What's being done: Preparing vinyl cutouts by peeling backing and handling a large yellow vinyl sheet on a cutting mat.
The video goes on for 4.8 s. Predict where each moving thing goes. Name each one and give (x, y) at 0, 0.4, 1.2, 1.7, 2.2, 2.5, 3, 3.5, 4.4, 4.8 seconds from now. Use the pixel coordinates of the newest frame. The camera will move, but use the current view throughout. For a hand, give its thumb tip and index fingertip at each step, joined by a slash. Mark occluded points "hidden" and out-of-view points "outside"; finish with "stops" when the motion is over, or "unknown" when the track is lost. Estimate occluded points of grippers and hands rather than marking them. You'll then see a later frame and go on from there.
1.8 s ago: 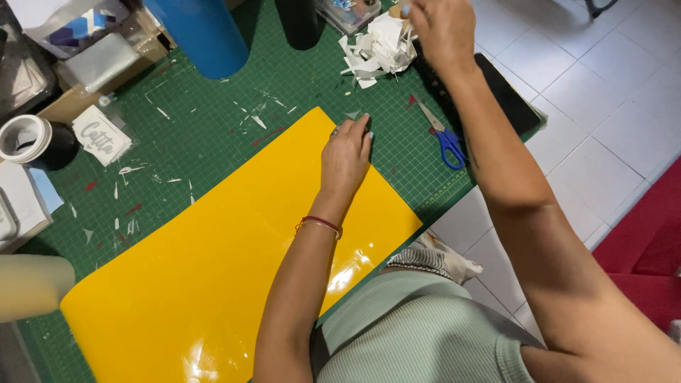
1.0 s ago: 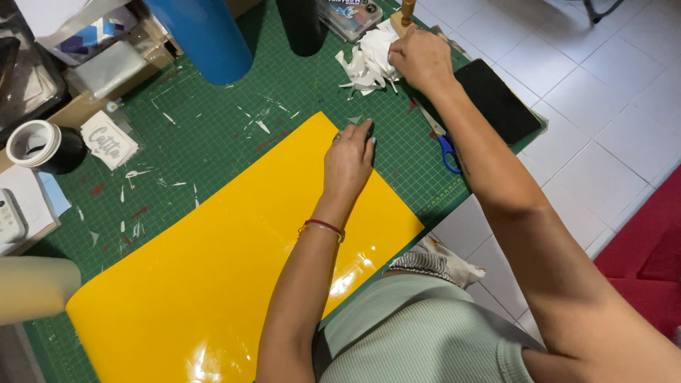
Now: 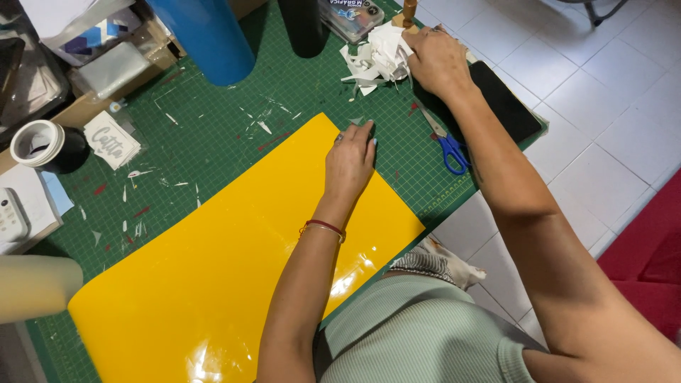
bunch of white backing paper scraps: (379, 56) (379, 56) (380, 55) (382, 56) (380, 57) (381, 55) (358, 53) stops
large yellow vinyl sheet: (229, 276) (229, 276) (229, 276) (229, 276) (229, 276) (229, 276) (229, 276) (229, 276) (220, 260) (226, 257)
clear plastic case with printed label: (352, 16) (352, 16) (352, 16) (352, 16) (352, 16) (352, 16) (352, 16) (352, 16) (337, 14) outside
left hand: (372, 141)/(369, 122) (371, 141)/(370, 122) (371, 141)/(370, 122) (370, 141)/(369, 121) (370, 141)/(369, 121) (370, 141)/(369, 121) (371, 141)/(369, 121) (367, 139)/(368, 121) (361, 133)/(368, 125) (356, 132)/(364, 126)
right hand: (415, 53)/(416, 51) (412, 49)/(411, 58) (417, 49)/(408, 38) (416, 55)/(407, 57) (416, 55)/(415, 62) (413, 51)/(419, 58) (408, 48)/(402, 39) (445, 71)/(435, 61) (342, 11)/(344, 9) (343, 24)/(344, 26)

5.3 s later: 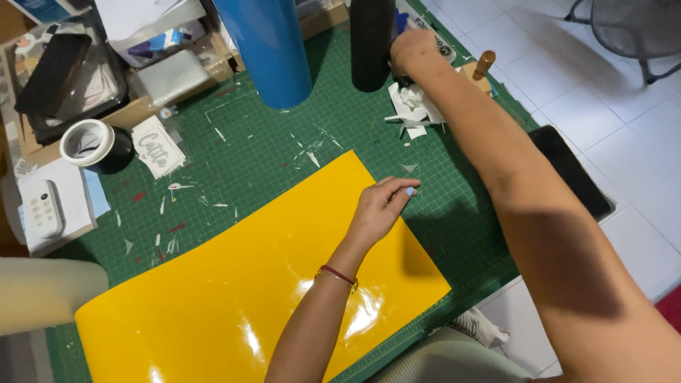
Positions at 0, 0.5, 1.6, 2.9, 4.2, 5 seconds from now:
bunch of white backing paper scraps: (414, 106) (414, 106) (414, 106) (407, 109) (415, 93) (412, 84)
large yellow vinyl sheet: (257, 300) (257, 300) (252, 325) (281, 324) stops
silver craft knife: hidden hidden (413, 277) (449, 215) stops
left hand: (411, 191)/(420, 184) (411, 191)/(420, 186) (373, 199)/(376, 188) (394, 248)/(386, 217) stops
right hand: (394, 65)/(403, 62) (407, 37)/(420, 47) (399, 285)/(387, 260) (400, 160)/(417, 84) (432, 108)/(421, 77) (408, 104)/(420, 60)

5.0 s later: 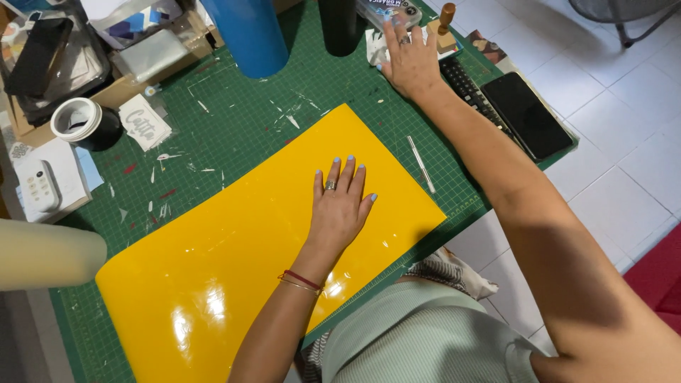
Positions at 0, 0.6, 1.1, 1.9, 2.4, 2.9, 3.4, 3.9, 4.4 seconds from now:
bunch of white backing paper scraps: (383, 47) (383, 51) (380, 51) (378, 54) (380, 55) (379, 57) (376, 55) (379, 55) (380, 60)
white lettered decal in clear sleeve: (145, 122) (145, 122) (145, 122) (137, 112) (171, 108) (175, 110) (177, 125) (156, 60) (152, 45)
left hand: (373, 196)/(362, 169) (372, 196)/(362, 169) (379, 195)/(369, 167) (196, 130)/(164, 118) (177, 140)/(165, 119) (179, 130)/(153, 114) (145, 126)/(145, 129) (119, 53)/(120, 53) (125, 58)/(118, 48)
right hand: (380, 64)/(386, 20) (376, 74)/(387, 37) (386, 66)/(386, 40) (382, 69)/(381, 43) (382, 70)/(383, 43) (381, 69)/(382, 41) (380, 70)/(381, 41) (382, 70)/(383, 42) (386, 73)/(386, 46)

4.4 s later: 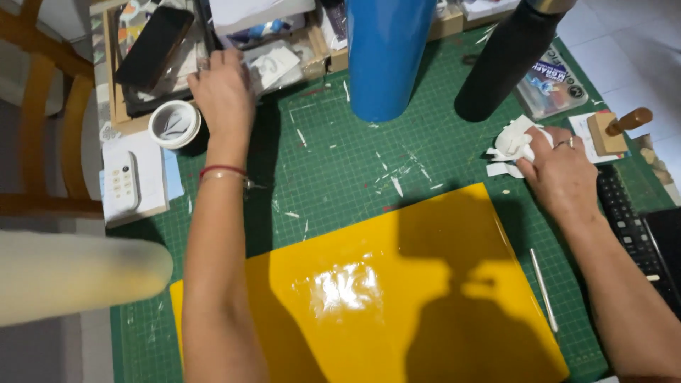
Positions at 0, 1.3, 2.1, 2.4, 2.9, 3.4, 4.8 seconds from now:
bunch of white backing paper scraps: (517, 143) (250, 131) (236, 137) (245, 129) stops
small rectangular white backing paper: hidden (508, 163) (508, 163) (508, 163) (521, 159) (503, 146) (228, 124)
left hand: (241, 75)/(236, 62) (352, 307)/(341, 260) (353, 308)/(341, 263) (351, 306)/(342, 262) (349, 307)/(342, 260) (350, 306)/(343, 261) (350, 308)/(337, 266)
right hand: (520, 160)/(531, 129) (264, 154)/(252, 115) (240, 143)/(228, 112) (266, 149)/(252, 124) (519, 142)/(507, 130) (513, 146)/(515, 133) (255, 109)/(264, 113)

